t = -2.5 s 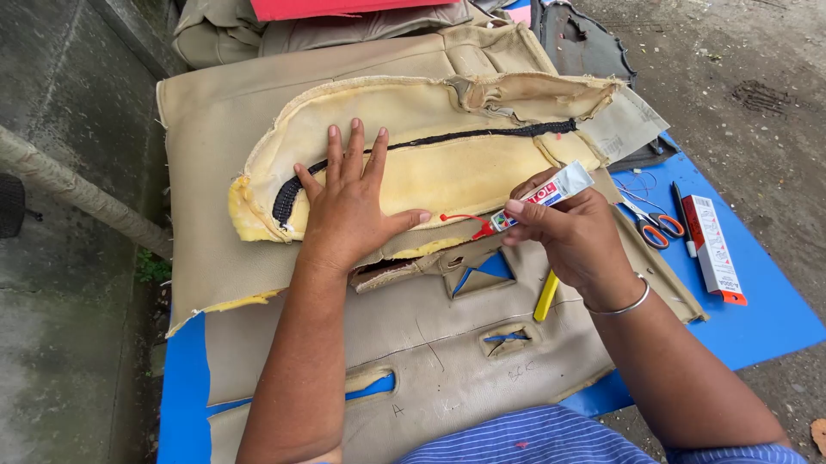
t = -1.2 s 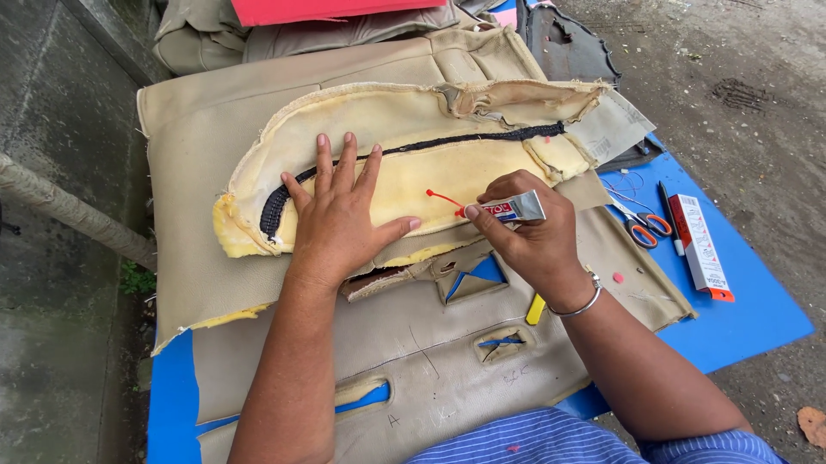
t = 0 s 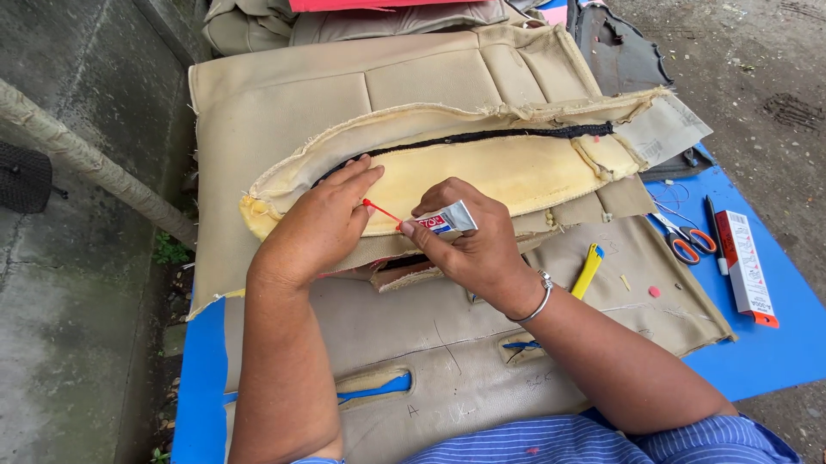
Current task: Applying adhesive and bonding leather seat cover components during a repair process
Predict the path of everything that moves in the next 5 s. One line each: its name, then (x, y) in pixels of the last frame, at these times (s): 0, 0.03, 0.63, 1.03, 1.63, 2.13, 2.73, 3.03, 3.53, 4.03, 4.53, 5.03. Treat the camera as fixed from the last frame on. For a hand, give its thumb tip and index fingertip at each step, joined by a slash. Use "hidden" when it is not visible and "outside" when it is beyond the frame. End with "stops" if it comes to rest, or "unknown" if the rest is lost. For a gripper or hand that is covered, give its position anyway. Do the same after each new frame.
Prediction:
adhesive tube with red nozzle: (439, 220) (438, 221) (480, 220) (497, 218) (611, 188) (675, 172) (561, 187) (358, 210) (445, 160) (473, 161) (472, 170) (474, 193)
long foam-backed beige leather panel: (452, 164) (451, 165) (452, 172) (454, 174) (451, 183) (451, 183) (472, 170) (450, 175) stops
left hand: (367, 208)/(383, 172) (367, 208)/(382, 172) (373, 213)/(384, 175) (374, 213)/(384, 176) (368, 212)/(385, 172) (366, 214)/(386, 175) (321, 193)/(331, 162) (288, 212)/(264, 156) (309, 191)/(332, 161) (374, 190)/(385, 181) (379, 191)/(387, 181) (387, 196)/(395, 189)
right hand: (408, 220)/(419, 216) (405, 221)/(415, 217) (447, 217)/(457, 215) (458, 214)/(469, 212) (573, 183)/(589, 181) (636, 166)/(651, 163) (505, 189)/(524, 184) (330, 220)/(348, 216) (398, 173)/(415, 165) (421, 168)/(440, 159) (424, 171)/(442, 163) (415, 197)/(431, 183)

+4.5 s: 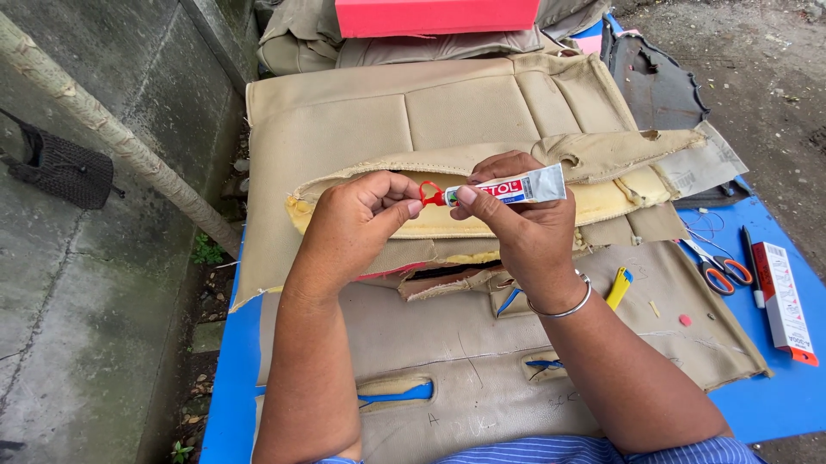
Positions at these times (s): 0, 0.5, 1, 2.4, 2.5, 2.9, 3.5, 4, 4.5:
adhesive tube with red nozzle: (506, 189) (507, 210) (424, 213) (522, 218) (488, 224) (597, 207) (669, 216) (717, 191) (704, 210)
long foam-backed beige leather panel: (490, 188) (490, 188) (497, 185) (486, 189) (488, 187) (486, 195) (495, 199) (460, 207) (472, 195)
left hand: (416, 205)/(424, 196) (423, 210)/(431, 203) (349, 210)/(324, 158) (356, 235)/(335, 176) (354, 234)/(335, 175) (353, 236)/(336, 178) (354, 235)/(340, 180) (319, 234)/(289, 167) (521, 263)/(519, 234)
right hand: (460, 188)/(477, 181) (451, 212)/(467, 200) (396, 223)/(400, 215) (495, 217)/(494, 211) (460, 223)/(460, 216) (568, 213)/(567, 204) (641, 209)/(636, 204) (682, 193)/(680, 185) (666, 209)/(662, 208)

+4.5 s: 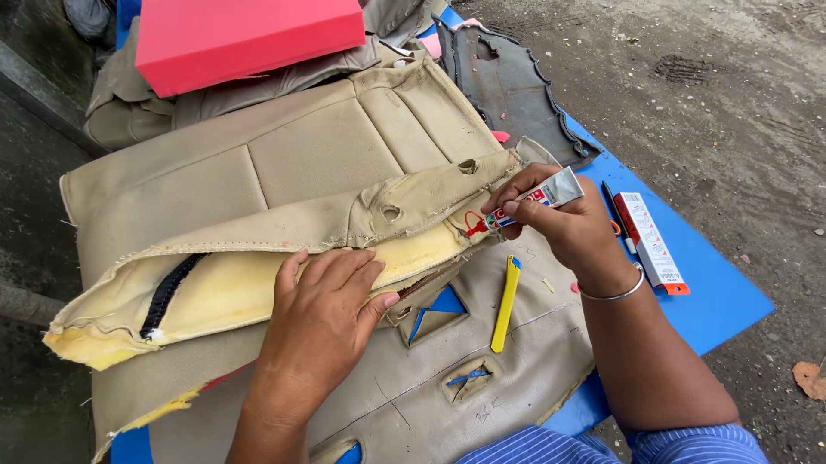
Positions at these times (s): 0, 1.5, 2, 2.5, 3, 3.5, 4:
adhesive tube with red nozzle: (536, 198) (577, 173) (522, 209) (539, 213) (501, 234) (532, 197) (536, 195)
long foam-backed beige leather panel: (310, 251) (317, 247) (318, 254) (326, 246) (325, 248) (361, 227) (361, 227)
left hand: (392, 299)/(382, 269) (395, 301)/(384, 261) (399, 303)/(385, 261) (409, 298)/(393, 249) (431, 285)/(399, 242) (337, 281)/(327, 251) (312, 285)/(324, 259)
right hand: (504, 207)/(503, 205) (567, 178)/(562, 181) (510, 210)/(503, 212) (511, 203)/(504, 202) (472, 224)/(470, 228) (507, 185)/(502, 187) (513, 189)/(505, 182)

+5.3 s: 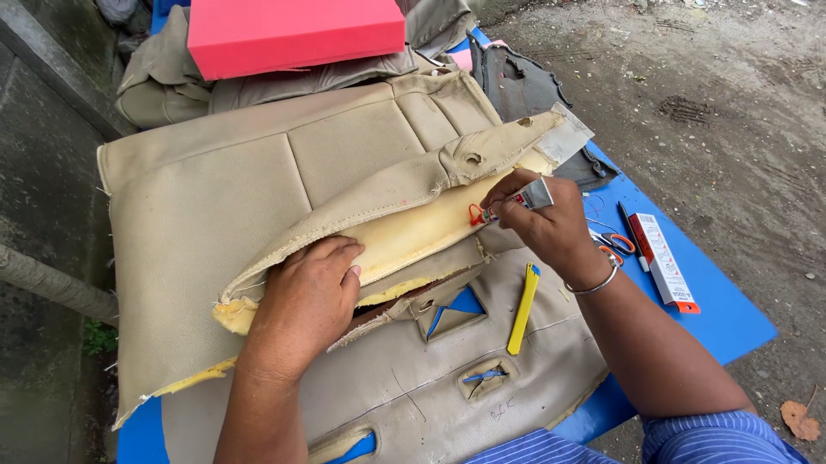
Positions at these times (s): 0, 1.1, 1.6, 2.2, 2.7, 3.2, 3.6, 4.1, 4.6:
adhesive tube with red nozzle: (520, 200) (581, 173) (553, 202) (511, 227) (499, 227) (357, 293) (401, 281) (471, 249) (503, 230)
long foam-backed beige leather panel: (400, 215) (400, 214) (398, 217) (398, 216) (389, 233) (400, 211) (402, 212) (404, 211) (410, 216)
left hand: (354, 270)/(361, 249) (351, 273)/(361, 245) (357, 273)/(362, 244) (359, 271)/(365, 246) (331, 274)/(340, 236) (310, 296)/(290, 241) (323, 295)/(308, 248) stops
right hand: (494, 204)/(492, 207) (562, 175)/(553, 170) (522, 200)/(515, 195) (480, 222)/(478, 222) (483, 216)/(480, 218) (338, 290)/(338, 288) (381, 271)/(378, 271) (458, 239)/(456, 238) (490, 223)/(490, 224)

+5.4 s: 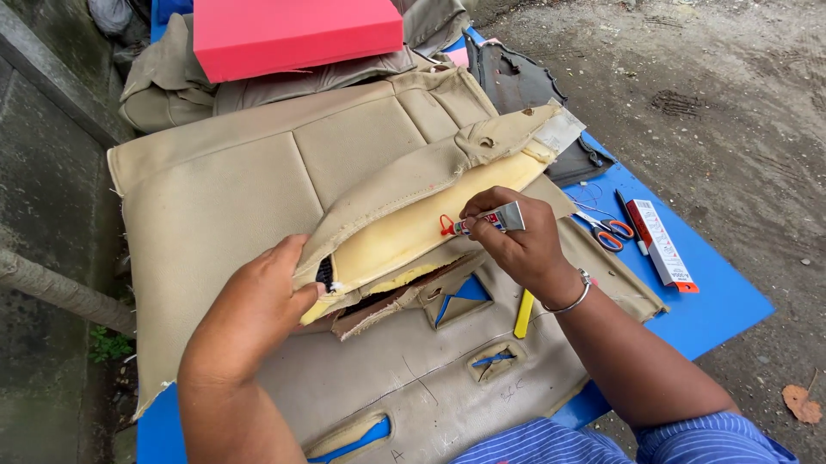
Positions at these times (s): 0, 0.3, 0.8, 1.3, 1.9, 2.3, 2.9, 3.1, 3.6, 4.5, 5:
adhesive tube with red nozzle: (492, 220) (488, 224) (523, 239) (440, 336) stops
long foam-backed beige leather panel: (413, 213) (374, 229) (394, 208) (400, 205) (395, 205) (395, 201) (404, 202) (410, 198) (414, 203) (416, 183) (420, 130)
left hand: (313, 289)/(307, 239) (225, 289)/(171, 223) (396, 292)/(362, 236) (367, 271)/(378, 218) (422, 303)/(388, 225) (402, 248)/(379, 191) (408, 246)/(399, 205) (411, 243)/(402, 218) (404, 238)/(400, 247) (389, 223)/(397, 206) (385, 54)/(392, 49)
right hand: (471, 215)/(465, 209) (461, 220)/(454, 213) (503, 244)/(501, 243) (461, 299)/(460, 262) (461, 202)/(445, 172) (430, 180)/(422, 176) (455, 194)/(455, 197) (443, 204)/(445, 205) (445, 219)/(451, 220) (465, 185)/(450, 186) (468, 111)/(457, 92)

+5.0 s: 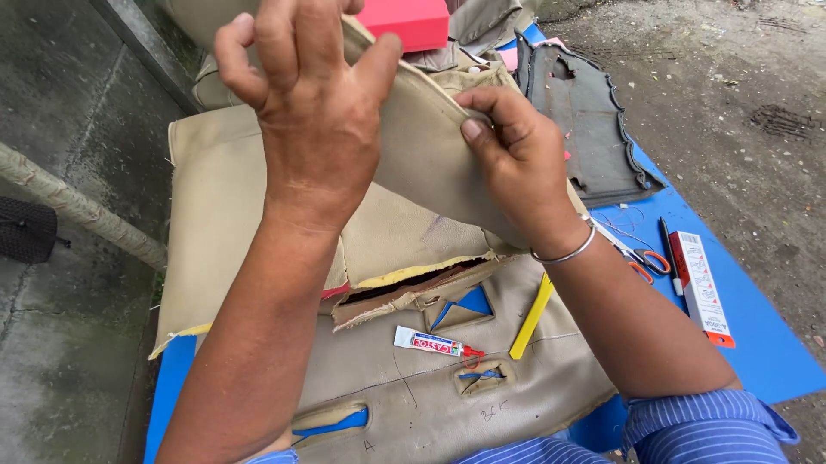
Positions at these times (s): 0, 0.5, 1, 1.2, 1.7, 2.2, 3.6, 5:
long foam-backed beige leather panel: (413, 142) (394, 153) (401, 198) (399, 196) (396, 197) (396, 195) (375, 215) (397, 205)
left hand: (376, 66)/(380, 63) (444, 254)/(437, 155) (387, 258)/(395, 222) (388, 239)/(397, 215) (385, 239)/(391, 235) (376, 245)/(385, 232) (466, 218)/(484, 192) (283, 255)/(286, 250)
right hand: (469, 126)/(459, 106) (415, 182)/(418, 169) (485, 215)/(461, 193) (478, 205)/(464, 203) (476, 208)/(471, 212) (483, 206)/(474, 197) (542, 212)/(525, 208) (392, 247)/(345, 236)

